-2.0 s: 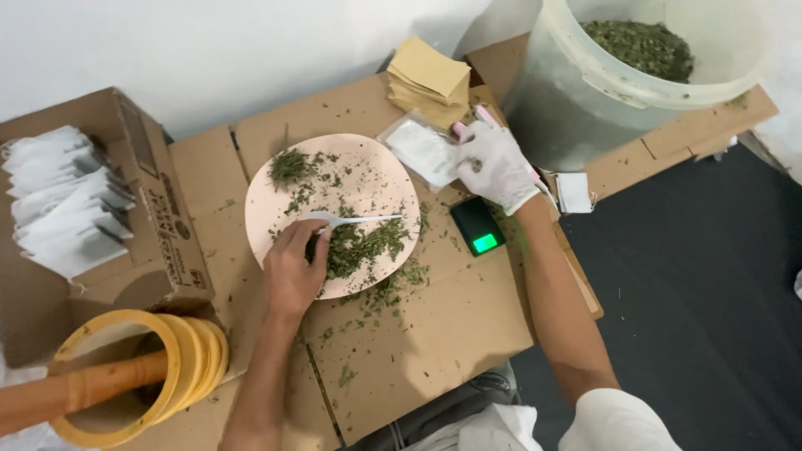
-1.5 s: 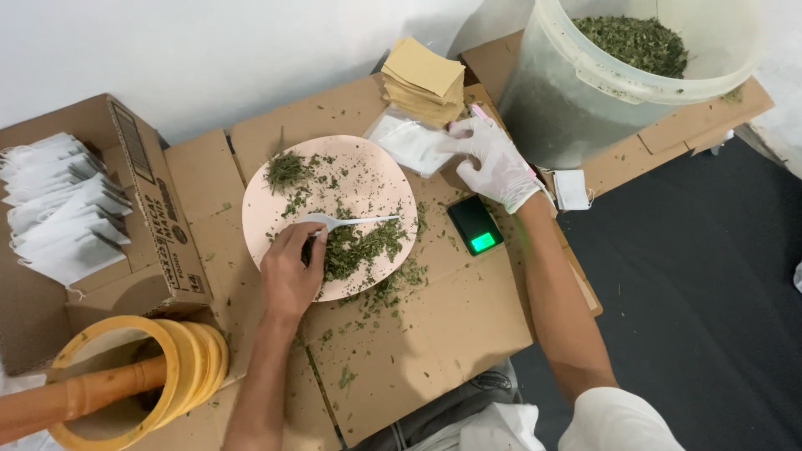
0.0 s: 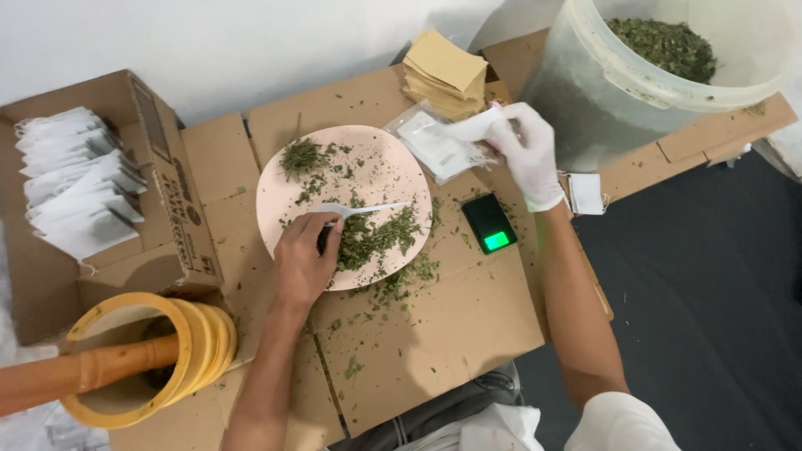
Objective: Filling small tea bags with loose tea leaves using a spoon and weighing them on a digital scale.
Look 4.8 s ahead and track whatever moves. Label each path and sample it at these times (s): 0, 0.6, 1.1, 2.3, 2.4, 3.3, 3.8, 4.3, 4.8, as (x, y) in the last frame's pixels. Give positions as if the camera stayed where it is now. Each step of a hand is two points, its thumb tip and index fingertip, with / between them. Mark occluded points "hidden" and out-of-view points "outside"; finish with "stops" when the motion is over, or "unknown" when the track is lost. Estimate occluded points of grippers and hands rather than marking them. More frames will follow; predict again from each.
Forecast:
white drawstring tea bag: (474, 125) (350, 225) (350, 232) (348, 233) (344, 231) (341, 237) (344, 238) (347, 227) (350, 229)
left hand: (339, 222)/(338, 215) (343, 226)/(337, 216) (343, 228)/(350, 221) (353, 234)/(341, 234) (354, 231)/(341, 234) (355, 231)/(342, 233) (356, 230)/(345, 232) (351, 230)/(351, 214) (345, 228)/(354, 205)
right hand: (493, 124)/(492, 125) (358, 227)/(356, 221) (352, 233)/(351, 226) (353, 228)/(356, 224) (357, 224)/(355, 224) (352, 235)/(357, 229) (355, 236)/(360, 229) (363, 225)/(363, 224) (350, 235)/(354, 230)

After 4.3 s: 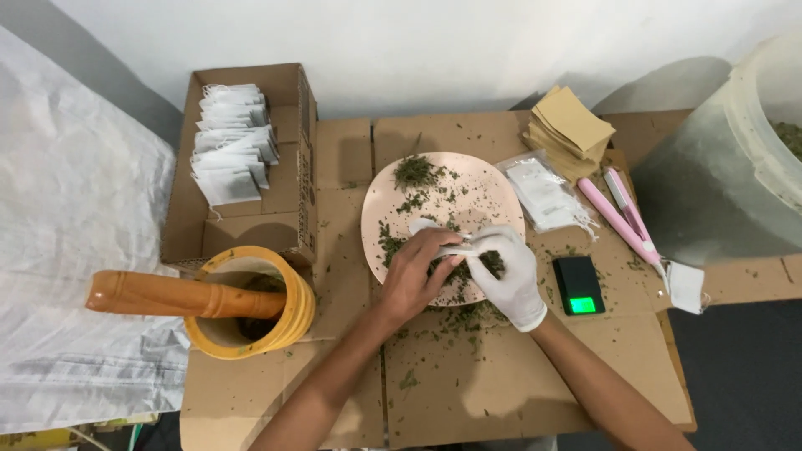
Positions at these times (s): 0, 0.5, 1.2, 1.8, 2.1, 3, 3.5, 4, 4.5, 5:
left hand: (458, 253)/(461, 239) (451, 249)/(464, 232) (457, 257)/(463, 242) (436, 239)/(448, 222) (440, 246)/(451, 229) (451, 253)/(460, 231) (451, 252)/(457, 231) (455, 260)/(455, 224) (456, 264)/(457, 234) (453, 254)/(461, 238)
right hand: (468, 252)/(469, 251) (452, 258)/(458, 254) (458, 250)/(460, 251) (448, 243)/(447, 236) (446, 246)/(445, 240) (456, 247)/(454, 243) (458, 244)/(454, 241) (461, 240)/(462, 246) (454, 255)/(443, 250) (445, 268)/(428, 250)

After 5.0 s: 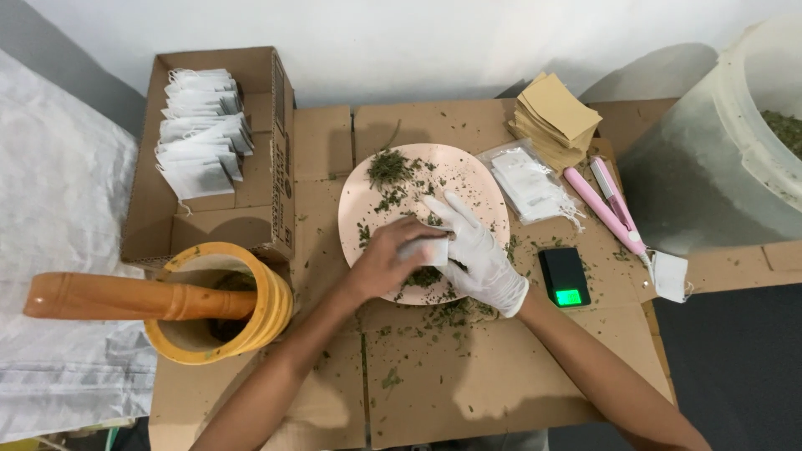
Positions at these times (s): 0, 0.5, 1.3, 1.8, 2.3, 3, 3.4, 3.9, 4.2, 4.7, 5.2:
white plastic spoon: (413, 218) (413, 218) (413, 218) (413, 218) (413, 218) (440, 212) (446, 210) (465, 216) (424, 229) (450, 207) (451, 199)
white drawstring tea bag: (427, 252) (398, 246) (409, 232) (415, 240) (389, 208) (384, 207) (385, 207) (385, 208) (386, 209) (390, 212) (404, 224)
left hand: (436, 246)/(445, 230) (415, 213)/(415, 228) (428, 254)/(421, 201) (429, 258)/(431, 222) (409, 217)/(394, 181) (404, 214)/(387, 180) (404, 214)/(388, 180) (404, 216)/(388, 181) (405, 216)/(388, 181) (410, 225)/(396, 184) (423, 239)/(413, 199)
right hand: (427, 261)/(410, 243) (394, 266)/(401, 239) (414, 271)/(405, 186) (443, 282)/(422, 248) (446, 242)/(456, 221) (477, 206)/(480, 191) (488, 205)/(485, 194) (501, 185)/(497, 191) (456, 209)/(451, 217) (493, 179)/(485, 186) (510, 176)/(498, 182)

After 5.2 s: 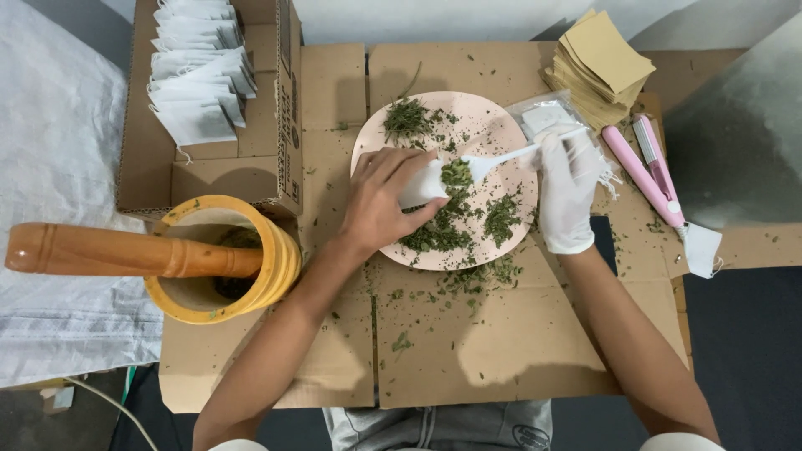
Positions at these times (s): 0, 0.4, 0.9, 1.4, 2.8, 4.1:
white plastic spoon: (504, 158) (478, 179) (486, 196) (439, 199) (475, 198) (484, 177)
white drawstring tea bag: (424, 183) (435, 187) (438, 188) (371, 146) (396, 158) (433, 187)
left hand: (443, 200)/(436, 155) (447, 203)/(446, 169) (440, 198)/(444, 169) (396, 153)/(369, 124) (418, 168)/(397, 131) (447, 201)/(445, 166)
right hand: (550, 132)/(535, 138) (513, 168)/(501, 174) (514, 206)/(499, 209) (470, 181)/(453, 195) (491, 168)/(481, 181) (525, 162)/(506, 173)

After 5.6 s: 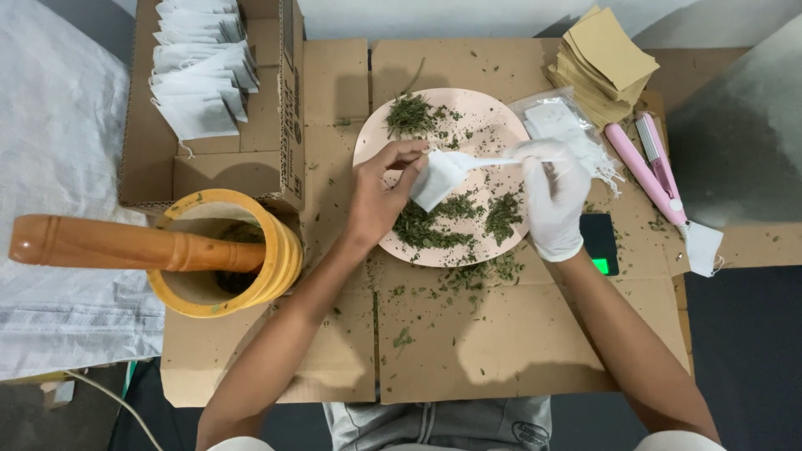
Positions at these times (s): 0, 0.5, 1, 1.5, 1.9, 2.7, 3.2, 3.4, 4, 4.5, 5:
white plastic spoon: (491, 160) (512, 143) (461, 189) stops
white drawstring tea bag: (435, 179) (434, 173) (423, 158) (468, 170) (446, 191) (451, 198) (452, 186) (459, 171) (457, 177) (456, 179) (454, 185)
left hand: (421, 165)/(427, 146) (419, 161)/(425, 143) (396, 144)/(395, 121) (439, 178)/(448, 162) (450, 184)/(450, 180) (448, 180)/(443, 188) (441, 180)/(432, 174) (446, 194)/(445, 188) (458, 196)/(453, 200) (455, 188)/(454, 193) (444, 177)/(448, 187)
right hand: (533, 156)/(514, 158) (576, 140)/(550, 138) (494, 166)/(496, 144) (491, 173)/(498, 167) (463, 189)/(464, 188) (466, 183)/(463, 185) (474, 179)/(473, 172) (481, 174)/(479, 168) (478, 178)/(482, 171) (471, 181)/(479, 178) (464, 187)/(473, 190)

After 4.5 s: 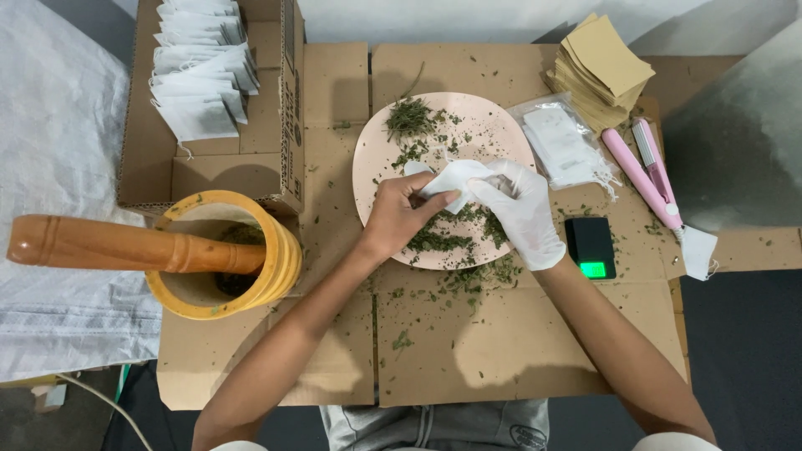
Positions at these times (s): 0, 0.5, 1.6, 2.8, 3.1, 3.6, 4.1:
white drawstring tea bag: (456, 183) (454, 189) (485, 155) (603, 231) stops
left hand: (456, 191)/(455, 196) (444, 180)/(448, 190) (421, 162)/(439, 164) (445, 177)/(459, 182) stops
right hand: (471, 185)/(479, 182) (464, 190)/(473, 193) (505, 156)/(510, 150) (664, 228)/(679, 223) (672, 232)/(685, 227) (675, 233)/(683, 232) (670, 236)/(673, 230)

